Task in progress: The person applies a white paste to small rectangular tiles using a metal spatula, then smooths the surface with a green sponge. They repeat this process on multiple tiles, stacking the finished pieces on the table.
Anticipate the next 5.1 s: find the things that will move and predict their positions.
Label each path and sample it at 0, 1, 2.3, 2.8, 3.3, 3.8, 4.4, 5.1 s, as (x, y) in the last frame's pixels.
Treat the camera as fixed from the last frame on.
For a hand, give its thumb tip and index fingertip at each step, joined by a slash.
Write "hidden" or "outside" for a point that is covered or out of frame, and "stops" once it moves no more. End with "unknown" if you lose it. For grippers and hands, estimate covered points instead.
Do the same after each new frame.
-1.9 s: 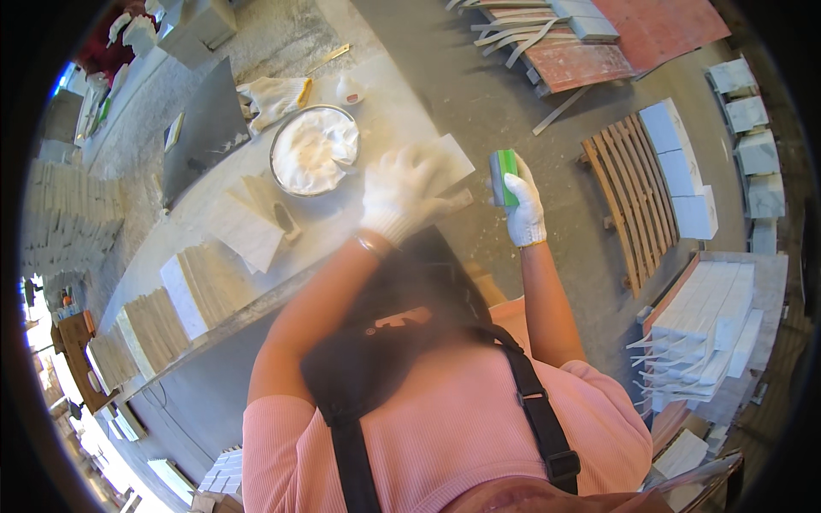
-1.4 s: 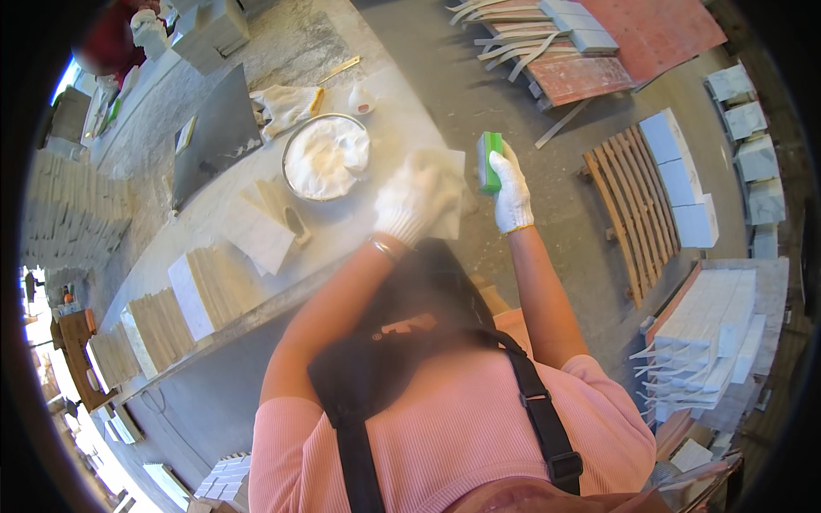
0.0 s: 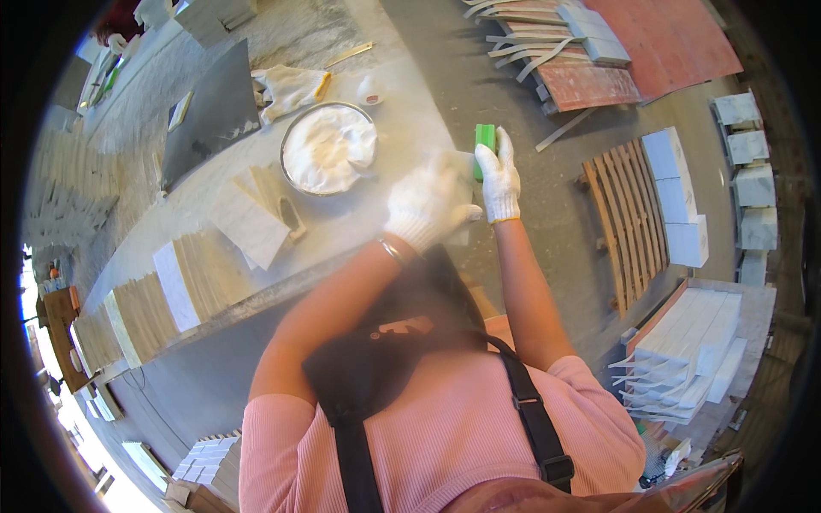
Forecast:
green sponge block: (484, 149) (423, 140) (420, 155) stops
dark-veined marble tile: (450, 190) (424, 228) (435, 234) (434, 239) (441, 268) (428, 273) (398, 268) (301, 230)
left hand: (467, 210)/(455, 175) (411, 270)/(380, 216) (413, 274)/(384, 218) (414, 287)/(380, 225) (412, 294)/(424, 263) (374, 237)/(441, 261) (378, 268)/(397, 243) (281, 243)/(282, 211)
right hand: (480, 150)/(500, 132) (417, 149)/(436, 115) (459, 262)/(498, 191) (505, 240)/(527, 187) (520, 223)/(522, 185) (470, 225)/(462, 208) (443, 209)/(435, 179) (352, 230)/(338, 217)

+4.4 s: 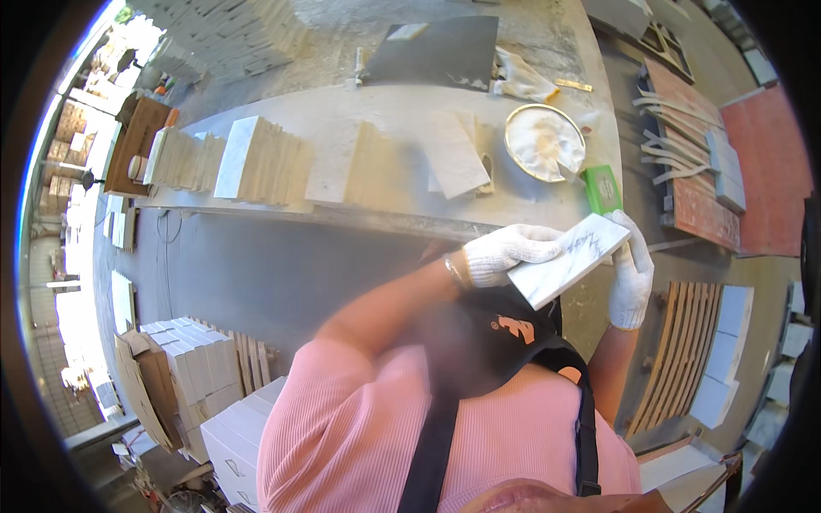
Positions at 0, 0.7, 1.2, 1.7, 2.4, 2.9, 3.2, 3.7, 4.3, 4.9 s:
dark-veined marble tile: (568, 259) (509, 185) (506, 182) (350, 162) (337, 163) stops
white marble tile: (454, 155) (454, 155) (454, 155) (454, 155) (454, 155) (453, 155) (456, 166) (479, 233) (484, 239) (478, 211)
left hand: (558, 248)/(569, 242) (484, 184)/(488, 163) (482, 184)/(495, 160) (347, 154)/(348, 136) (372, 161)/(332, 123) (376, 153)/(341, 112) (431, 189)/(425, 176) (471, 234)/(479, 210) (484, 245)/(489, 216) (463, 203)/(476, 192)
right hand: (620, 234)/(615, 212) (551, 210)/(535, 196) (536, 218)/(535, 191) (514, 244)/(516, 204) (496, 201)/(504, 172) (475, 172)/(475, 166) (491, 185)/(483, 172) (506, 234)/(505, 212) (495, 183)/(503, 156) (507, 245)/(504, 223)

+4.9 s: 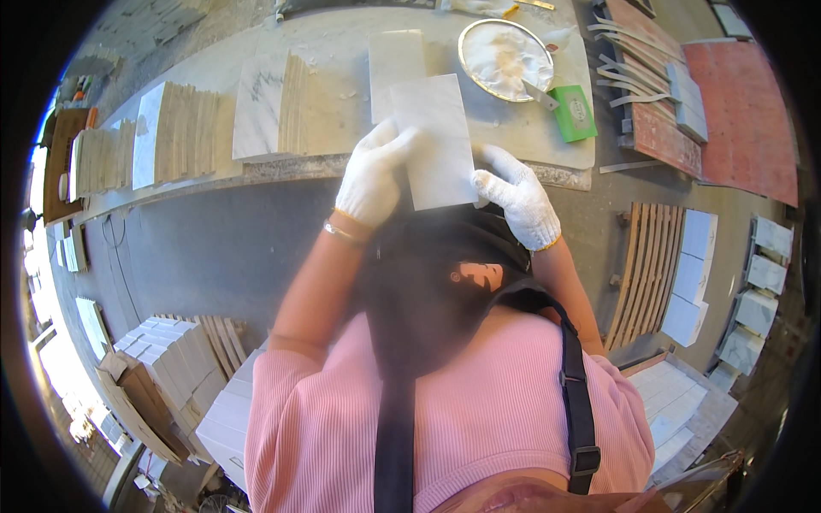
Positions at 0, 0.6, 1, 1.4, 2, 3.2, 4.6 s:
white marble tile: (435, 141) (442, 135) (447, 139) (471, 114) (373, 120) (261, 103) (257, 105)
left hand: (415, 133)/(428, 118) (412, 130)/(425, 118) (399, 107)/(426, 107) (445, 186)/(454, 163) (351, 126)/(340, 88) (297, 107)/(249, 73) (370, 148)/(357, 116)
right hand: (471, 176)/(463, 151) (463, 199)/(487, 133) (479, 183)/(478, 147) (498, 169)/(497, 126) (450, 182)/(451, 131) (466, 181)/(467, 140) (438, 155)/(438, 118)

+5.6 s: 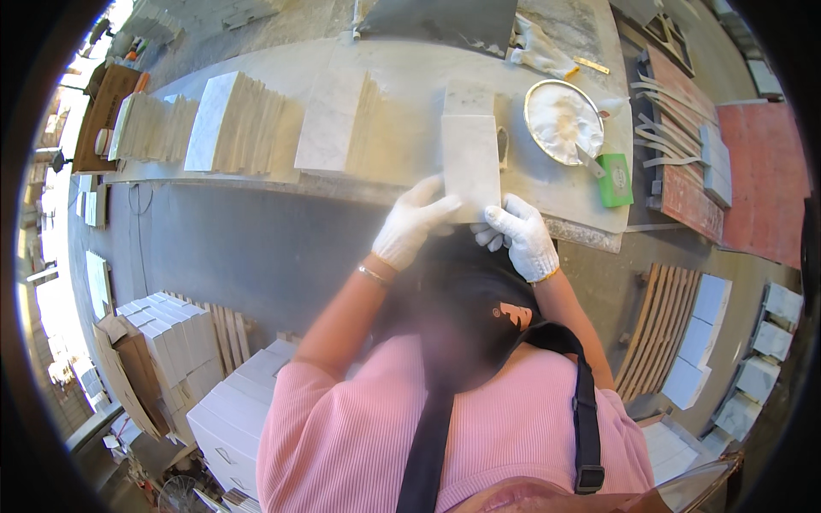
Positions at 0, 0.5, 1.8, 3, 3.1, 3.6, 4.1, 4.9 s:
white marble tile: (471, 168) (516, 198) (531, 215) (538, 226) (537, 228) (506, 203) (331, 110) (327, 115)
left hand: (458, 197)/(456, 180) (497, 226)/(506, 202) (510, 246)/(519, 218) (508, 235)/(517, 229) (512, 230)/(515, 236) (476, 209)/(481, 205) (302, 107)/(315, 112) (446, 165)/(435, 143)
right hand: (489, 206)/(481, 212) (525, 258)/(517, 242) (554, 221)/(555, 199) (563, 229)/(562, 214) (564, 232)/(562, 215) (555, 222)/(553, 200) (555, 219)/(555, 191) (497, 187)/(500, 159)

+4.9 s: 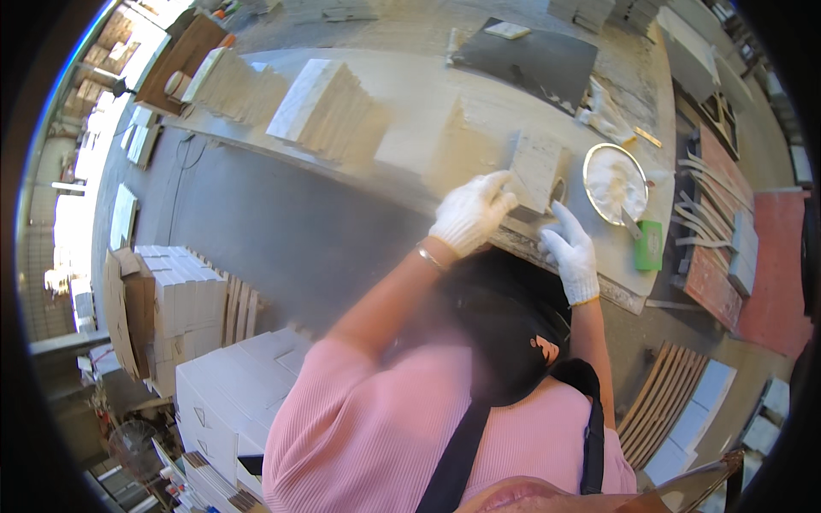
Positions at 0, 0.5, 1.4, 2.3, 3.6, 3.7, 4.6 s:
speckled marble tile: (534, 172) (534, 172) (525, 190) (548, 267) (554, 267) (555, 267) (577, 249)
left hand: (509, 200)/(501, 179) (497, 199)/(496, 174) (512, 221)/(508, 205) (536, 278)/(542, 254) (536, 277)/(546, 247) (538, 279)/(547, 248) (541, 300)/(542, 222)
right hand: (546, 232)/(553, 207) (536, 234)/(543, 204) (534, 227)/(532, 230) (606, 226)/(593, 226) (601, 268)/(592, 253) (591, 272)/(582, 256) (602, 251)/(588, 255)

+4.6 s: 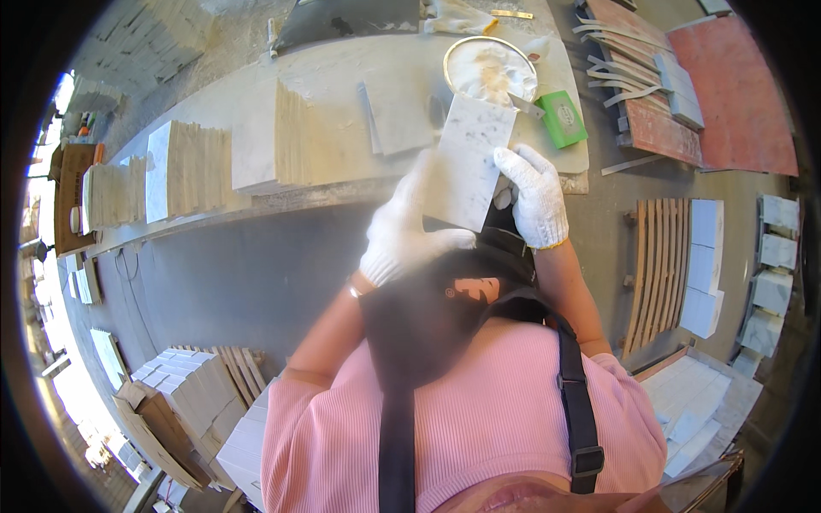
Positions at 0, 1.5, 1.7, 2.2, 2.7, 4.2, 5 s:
speckled marble tile: (468, 163) (459, 207) (458, 210) (458, 210) (443, 202) (249, 133) (249, 133)
left hand: (463, 231)/(424, 153) (455, 209)/(452, 184) (453, 209)/(450, 182) (452, 208)/(451, 183) (427, 183)/(435, 167) (304, 136)/(303, 125) (381, 127)/(383, 121)
right hand: (501, 151)/(491, 161) (477, 158)/(483, 121) (491, 157)/(500, 121) (490, 157)/(496, 120) (513, 161)/(517, 130) (489, 167)/(486, 146) (441, 135)/(436, 118)

